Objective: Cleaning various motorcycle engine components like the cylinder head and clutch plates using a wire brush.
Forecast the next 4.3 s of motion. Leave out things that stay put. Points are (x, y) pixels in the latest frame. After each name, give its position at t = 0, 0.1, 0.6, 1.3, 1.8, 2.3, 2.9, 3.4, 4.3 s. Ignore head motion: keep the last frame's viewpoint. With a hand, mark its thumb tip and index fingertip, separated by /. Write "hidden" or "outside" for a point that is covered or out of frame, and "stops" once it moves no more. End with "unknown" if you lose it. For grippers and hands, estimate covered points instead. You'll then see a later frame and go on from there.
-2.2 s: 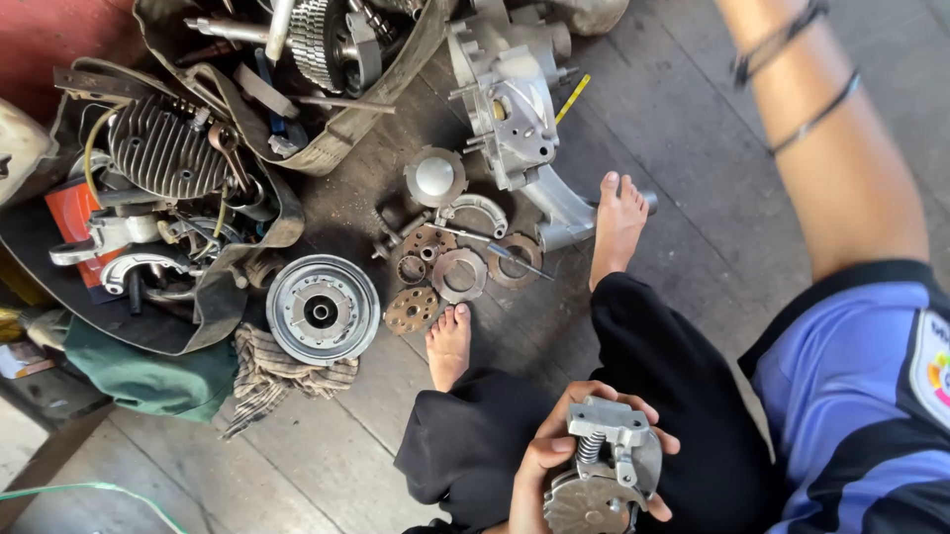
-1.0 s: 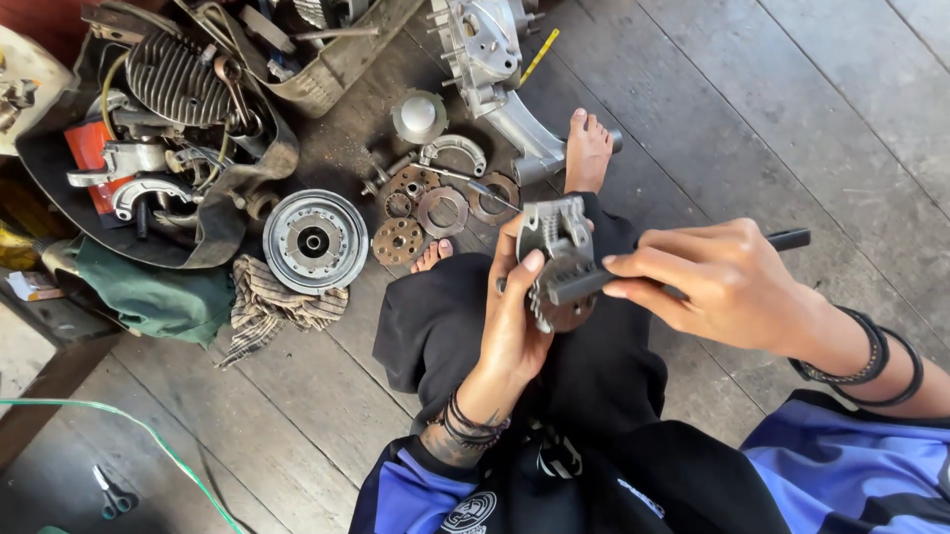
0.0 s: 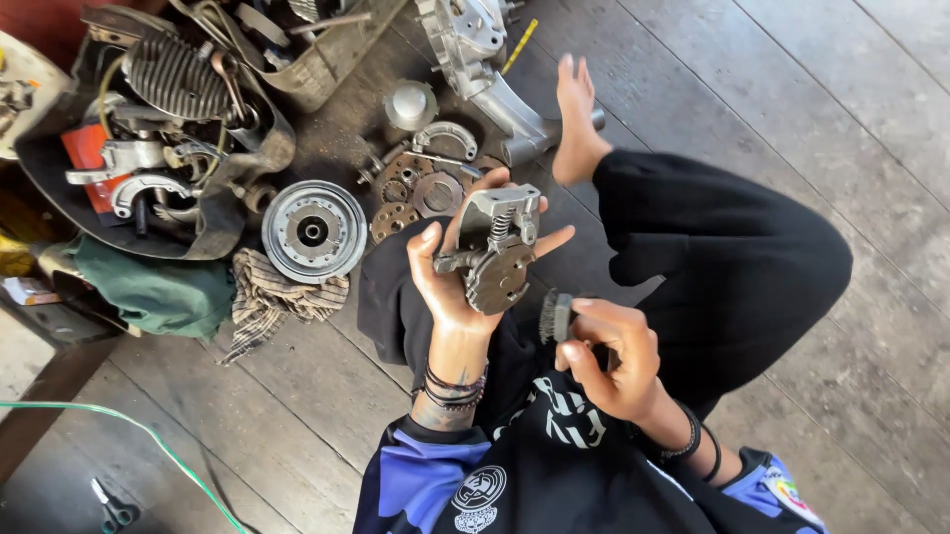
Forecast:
metal gear selector housing with spring: (496, 248) (493, 245) (495, 246) (518, 220) (512, 215) (508, 218) (512, 210) (521, 203) (520, 184)
black wire brush: (576, 323) (564, 331) (547, 295) (568, 290) (562, 297) (562, 275) (566, 251) (557, 277) (582, 238)
left hand: (432, 224)/(499, 165) (428, 221)/(496, 172) (435, 215)/(491, 181) (464, 198)/(509, 179) (463, 197)/(505, 166) (464, 196)/(497, 162) (467, 180)/(503, 148) (477, 169)/(511, 141) (475, 160)/(500, 124)
right hand: (568, 337)/(578, 294) (552, 343)/(559, 301) (540, 303)/(541, 256) (565, 293)/(567, 254) (559, 304)/(564, 267) (558, 286)/(563, 243) (561, 259)/(564, 216) (553, 281)/(550, 242) (592, 240)/(587, 202)

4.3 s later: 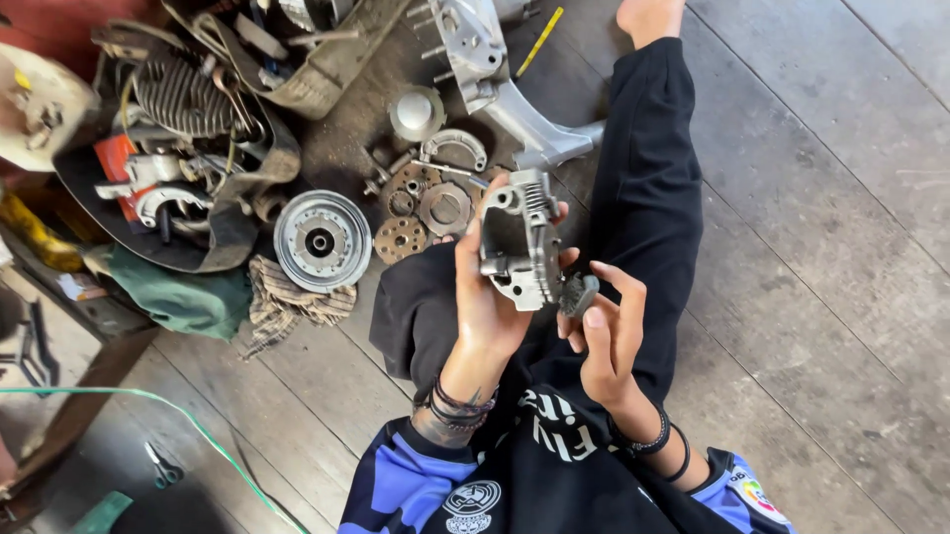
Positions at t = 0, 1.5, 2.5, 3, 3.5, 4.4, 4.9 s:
metal gear selector housing with spring: (522, 239) (519, 263) stops
left hand: (473, 219)/(506, 172) (557, 287)/(520, 218) (558, 288)/(520, 219) (551, 287)/(520, 213) (555, 289)/(525, 215) (558, 295)/(536, 222) (553, 294)/(532, 225)
right hand: (593, 307)/(592, 262) (568, 286)/(564, 326) (582, 319)/(561, 351) (581, 318)/(562, 350) (583, 315)/(559, 340) (581, 313)/(561, 347) (582, 318)/(562, 347)

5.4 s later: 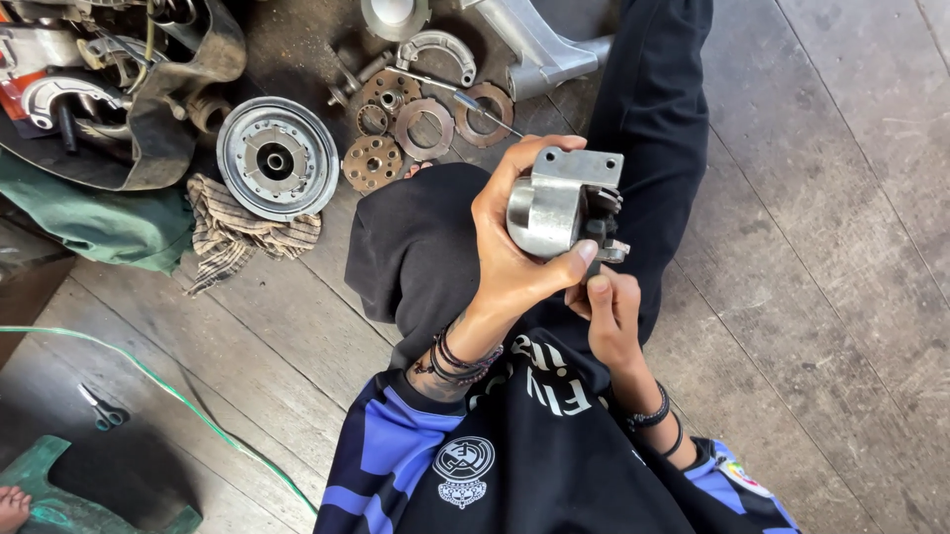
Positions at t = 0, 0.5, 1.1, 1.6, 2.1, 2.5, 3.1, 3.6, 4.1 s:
metal gear selector housing with spring: (560, 205) (560, 200) (526, 222) (520, 206) (529, 228) (527, 222) (508, 225) (504, 231) (496, 223)
black wire brush: (595, 261) (601, 262) (610, 247) (585, 218) (590, 220) (551, 314) (576, 255) (574, 243) (565, 237)
left hand: (600, 246)/(577, 159) (595, 241)/(568, 146) (479, 236)/(511, 118) (465, 195)/(497, 118) (486, 206)/(528, 163) (470, 194)/(514, 153) (456, 182)/(502, 151) (441, 185)/(493, 154) (430, 184)/(477, 150)
right hand: (600, 272)/(568, 302) (608, 272)/(574, 297) (633, 252)/(590, 270) (582, 244)/(565, 269) (588, 242)/(566, 266) (548, 324)/(537, 332) (588, 264)/(577, 309) (578, 256)/(579, 308) (574, 253)/(578, 306)

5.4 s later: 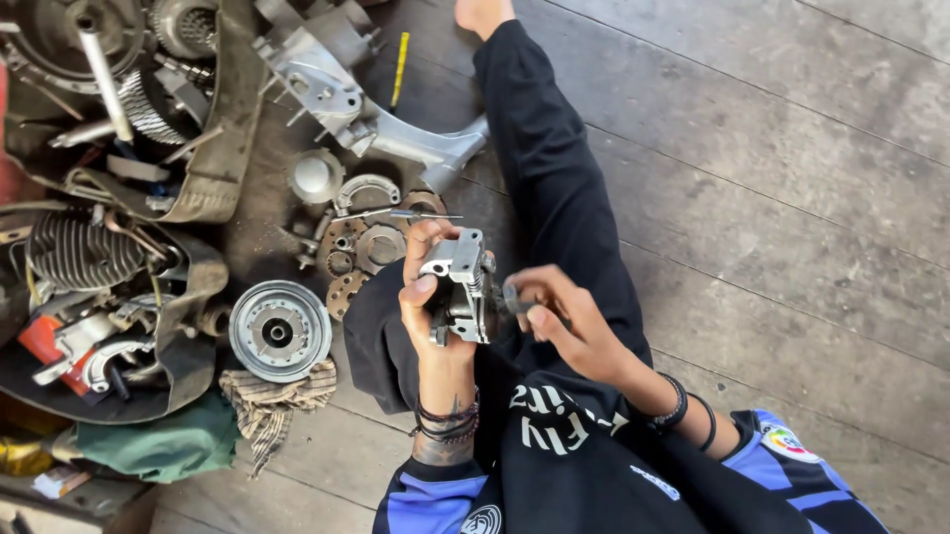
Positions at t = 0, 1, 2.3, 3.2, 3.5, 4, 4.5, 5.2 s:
metal gear selector housing with spring: (459, 286) (443, 274) stops
black wire brush: (530, 307) (518, 293) (512, 316) (520, 307) (521, 301) (520, 297) (520, 281) (518, 303)
left hand: (425, 283)/(431, 234) (401, 265)/(412, 223) (400, 270)/(414, 226) (393, 265)/(423, 219) (391, 256)/(419, 220) stops
right hand: (532, 305)/(514, 293) (524, 295)/(505, 278) (515, 315)/(505, 306) (522, 309)/(505, 298) (522, 305)/(505, 289) (523, 295)/(502, 281) (520, 284)/(502, 268) (522, 300)/(504, 286)

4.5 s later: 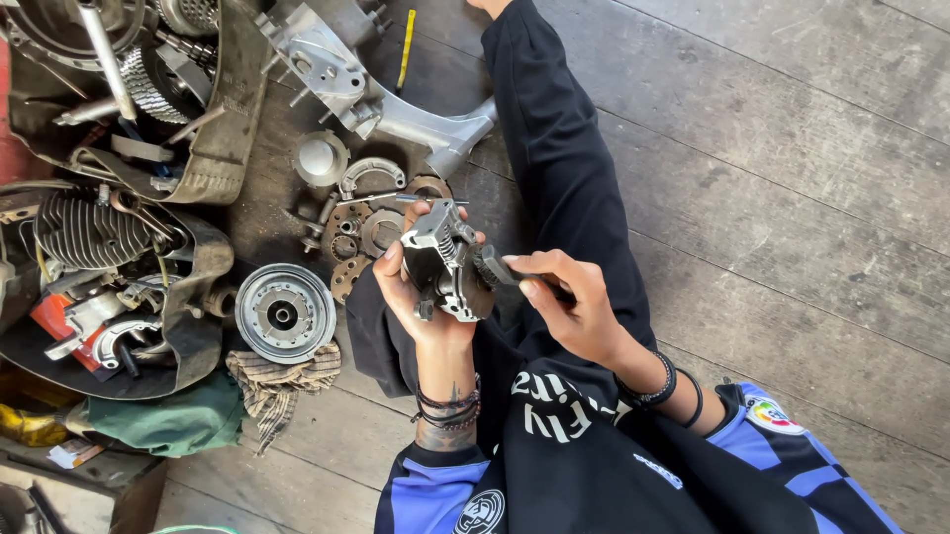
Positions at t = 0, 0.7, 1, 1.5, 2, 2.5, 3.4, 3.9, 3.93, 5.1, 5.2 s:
metal gear selector housing with spring: (442, 263) (444, 269) (450, 267) (454, 265) (444, 263) (442, 260) (380, 297) (361, 276) (362, 280) (334, 334) (329, 340)
black wire brush: (522, 276) (520, 298) (526, 283) (530, 280) (520, 276) (511, 264) (438, 286) (348, 236) (338, 235) (289, 271) (274, 256)
left hand: (392, 247)/(421, 211) (392, 250)/(418, 214) (400, 250)/(430, 215) (404, 247)/(434, 214) (391, 248)/(420, 211) (387, 248)/(407, 214) (321, 291)/(342, 242) (311, 272)/(355, 223) (314, 277)/(357, 229) (286, 345)/(290, 313) (280, 349)/(279, 314)
right hand: (523, 278)/(505, 262) (524, 296)/(506, 281) (528, 283)/(508, 267) (528, 284)/(510, 266) (519, 276)/(502, 258) (514, 271)/(503, 258) (447, 292)/(421, 286) (346, 334)/(341, 269) (344, 346)/(342, 276) (324, 403)/(304, 336) (309, 386)/(293, 324)

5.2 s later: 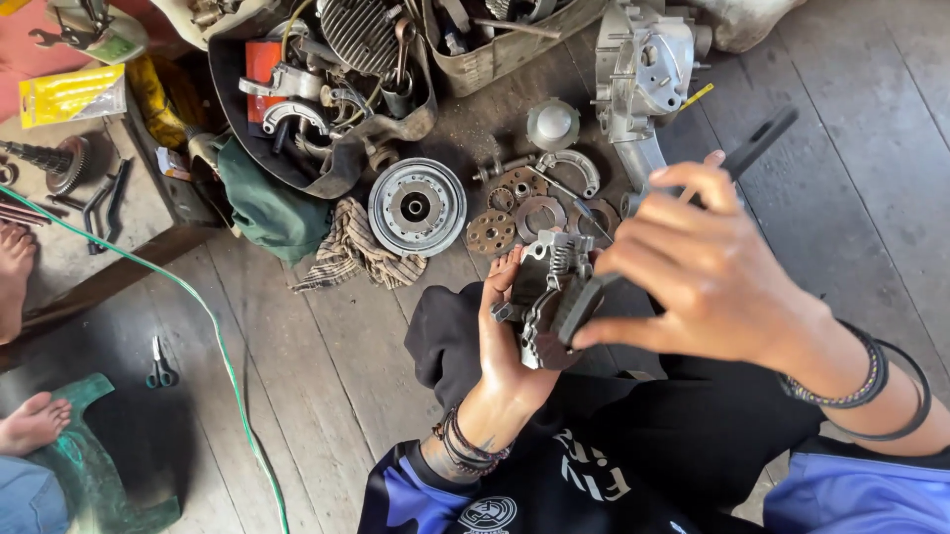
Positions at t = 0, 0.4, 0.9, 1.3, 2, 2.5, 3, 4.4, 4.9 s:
black wire brush: (668, 230) (655, 246) (638, 254) (662, 225) (664, 223) (652, 236) (638, 253) (654, 244) (666, 224)
right hand: (571, 334)/(609, 281) (559, 354)/(600, 293) (554, 358)/(593, 296) (559, 335)/(598, 281) (555, 337)/(599, 281) (554, 341)/(597, 285) (560, 364)/(594, 298) (568, 350)/(608, 289) (578, 330)/(615, 269)

